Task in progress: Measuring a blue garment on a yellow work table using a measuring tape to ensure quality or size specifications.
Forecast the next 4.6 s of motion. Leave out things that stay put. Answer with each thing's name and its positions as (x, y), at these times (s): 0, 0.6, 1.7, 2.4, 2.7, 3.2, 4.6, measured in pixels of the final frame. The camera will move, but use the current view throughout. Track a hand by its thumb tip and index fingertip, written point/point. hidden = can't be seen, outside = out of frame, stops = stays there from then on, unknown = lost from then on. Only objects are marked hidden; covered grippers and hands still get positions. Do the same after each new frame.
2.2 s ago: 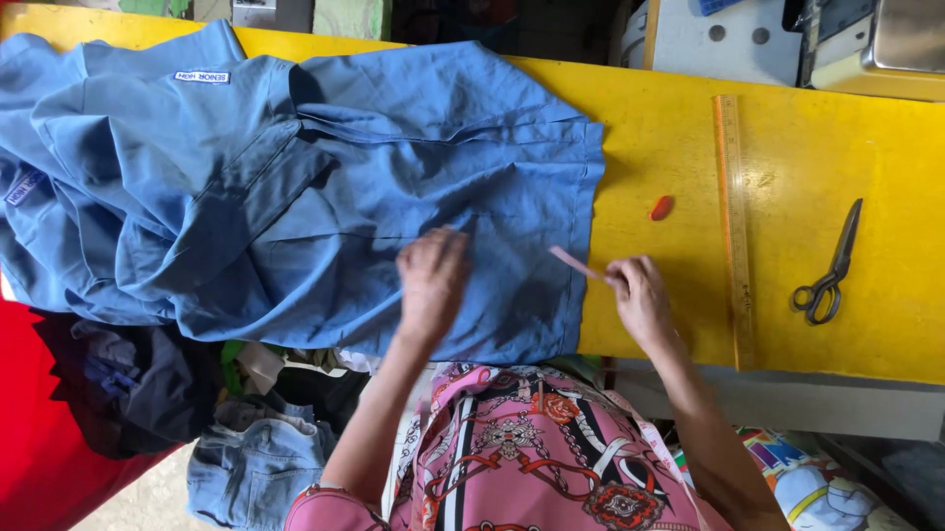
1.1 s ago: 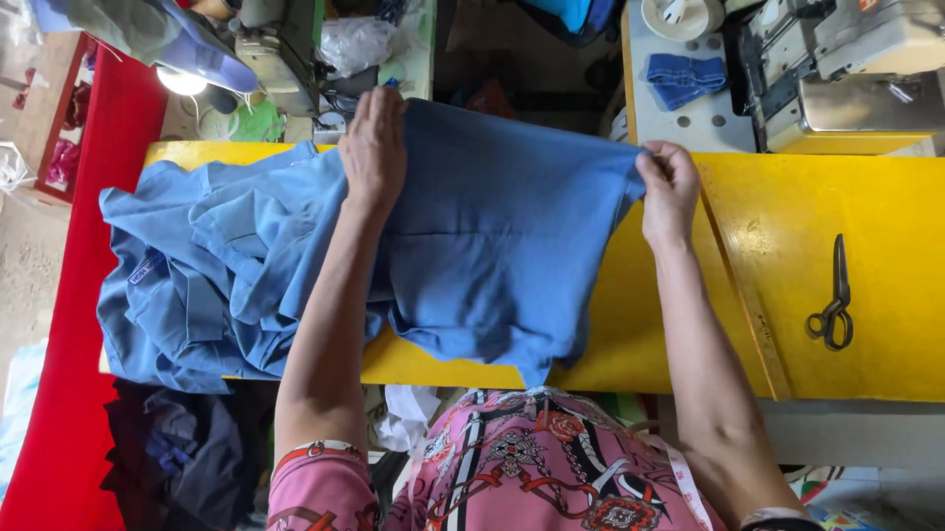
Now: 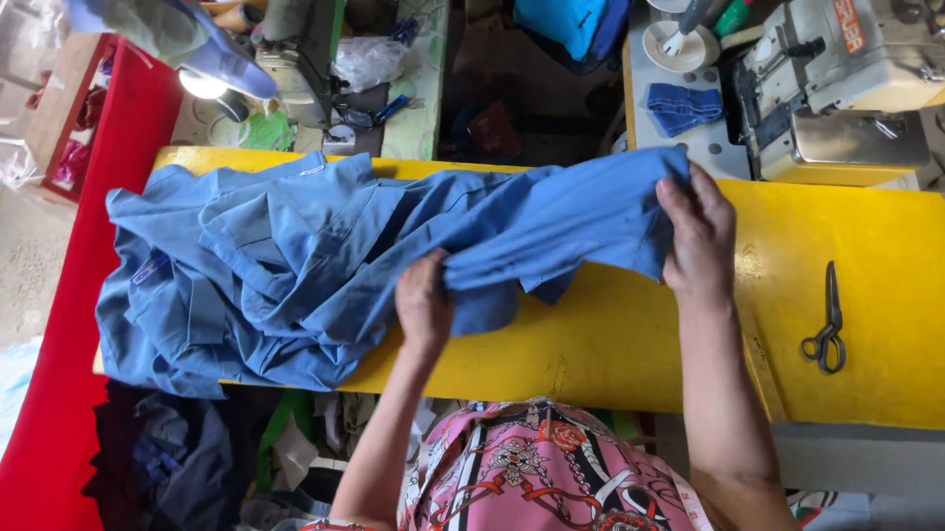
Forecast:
blue shirt: (428, 243) (486, 165) (431, 249) stops
pink measuring tape: (691, 504) (691, 504) (691, 504) (691, 504) (691, 504) (672, 476) (669, 361)
left hand: (437, 279)/(446, 256) (291, 247)/(312, 197) (576, 334)/(570, 284) (487, 276)/(467, 237) (504, 286)/(471, 241) (579, 339)/(563, 289) (597, 293)/(593, 289)
right hand: (650, 175)/(658, 152) (778, 146)/(778, 102) (591, 278)/(581, 246) (555, 289)/(568, 254) (601, 332)/(612, 296) (644, 426)/(634, 421) (626, 296)/(621, 288)

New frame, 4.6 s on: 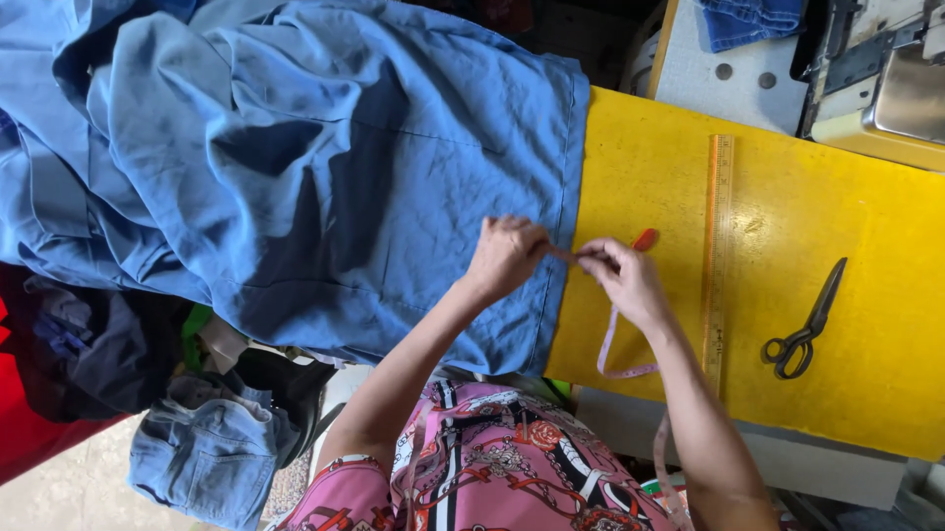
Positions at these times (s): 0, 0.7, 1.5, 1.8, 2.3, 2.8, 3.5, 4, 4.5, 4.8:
pink measuring tape: (605, 347) (622, 315) (616, 328) (612, 329) (610, 328) (606, 335) (618, 308) (623, 281) (624, 284) (607, 325)
red tailor's chalk: (645, 240) hidden hidden hidden hidden hidden hidden (548, 221) (546, 220) (582, 211)
left hand: (551, 250)/(548, 244) (544, 244)/(515, 182) (536, 270)/(536, 250) (542, 268)/(542, 244) (553, 272)/(545, 240) (549, 272)/(541, 241) (544, 276)/(543, 241) (555, 280)/(546, 249) (558, 279)/(549, 251) (555, 278)/(545, 242)
right hand: (580, 264)/(578, 253) (584, 250)/(590, 232) (593, 241)/(590, 235) (598, 244)/(594, 238) (597, 245)/(593, 239) (609, 243)/(603, 237) (648, 233)/(670, 236) (533, 221)/(542, 217) (534, 219)/(537, 214) (584, 198)/(581, 196)

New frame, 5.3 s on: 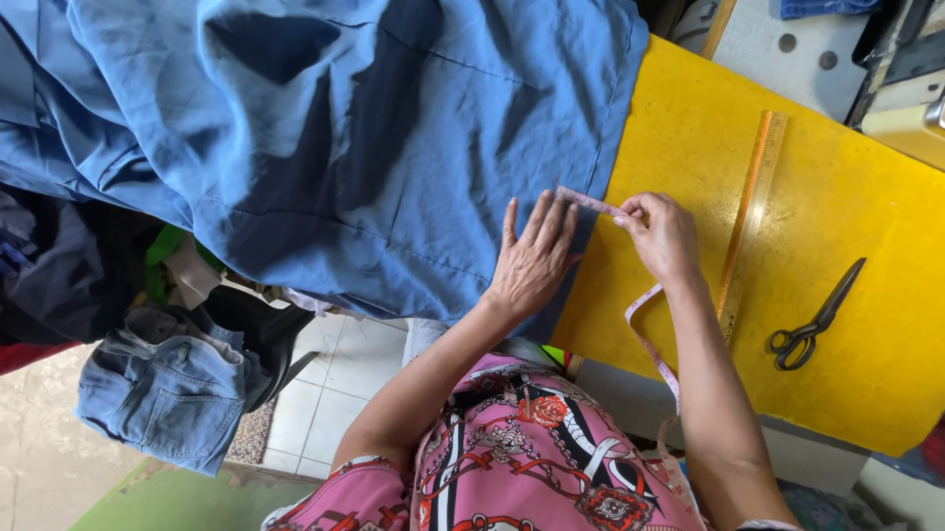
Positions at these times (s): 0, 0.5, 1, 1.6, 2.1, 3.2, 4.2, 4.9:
blue shirt: (362, 118) (362, 118) (362, 118) (362, 118) (362, 118) (362, 118) (377, 129) (380, 141)
pink measuring tape: (638, 304) (674, 297) (688, 299) (693, 296) (690, 292) (686, 290) (679, 290) (614, 163)
red tailor's chalk: hidden hidden hidden hidden (579, 249) (562, 232) hidden hidden
left hand: (577, 252)/(575, 210) (531, 302)/(546, 284) (554, 292)/(558, 263) (554, 293)/(558, 260) (558, 297)/(555, 261) (552, 298)/(553, 266) (485, 216)/(464, 161) (579, 299)/(579, 236)
right hand: (614, 225)/(623, 214) (589, 274)/(590, 272) (593, 277)/(596, 280) (603, 267)/(612, 259) (565, 252)/(572, 243) (551, 231)/(554, 225) (583, 230)/(579, 194) (609, 177)/(617, 138)

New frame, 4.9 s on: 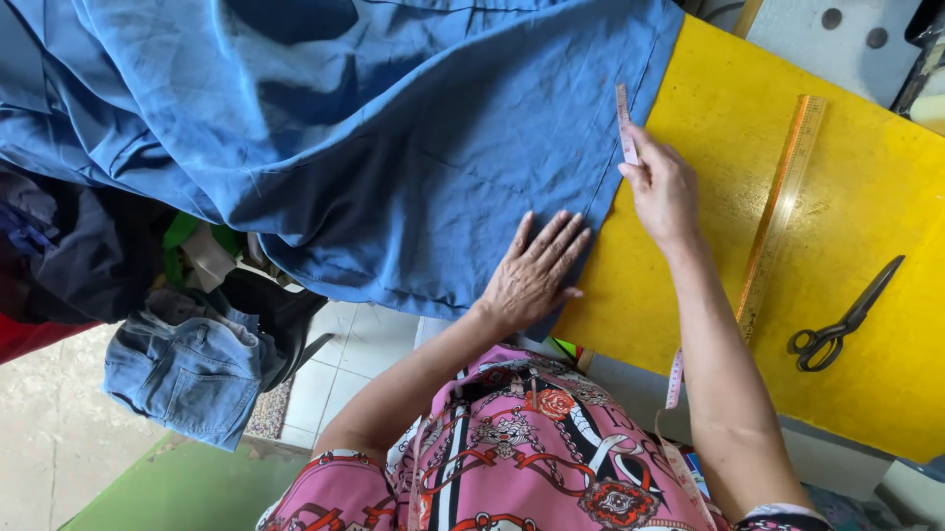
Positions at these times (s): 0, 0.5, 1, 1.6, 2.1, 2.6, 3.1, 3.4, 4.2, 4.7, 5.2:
pink measuring tape: (632, 150) (713, 269) (724, 270) (724, 272) (723, 272) (719, 265) (720, 270) (726, 276) (707, 321) (706, 330) (703, 337)
red tailor's chalk: hidden (640, 238) hidden hidden (607, 214) (577, 199) (621, 191) (650, 238) hidden hidden (621, 288)
left hand: (589, 293)/(591, 229) (580, 278)/(578, 238) (573, 263)/(575, 229) (574, 260)/(575, 221) (577, 263)/(575, 221) (577, 264)/(570, 230) (577, 265)/(574, 224) (577, 265)/(576, 223) (531, 318)/(545, 303) (545, 314)/(550, 287) (547, 314)/(550, 284)
right hand: (626, 165)/(636, 124) (607, 232)/(608, 222) (616, 232)/(617, 224) (618, 232)/(620, 224) (598, 217)/(602, 202) (563, 199)/(574, 196) (626, 175)/(622, 173) (613, 237)/(624, 221) (588, 288)/(591, 289) (588, 289)/(591, 289) (615, 275)/(612, 265)

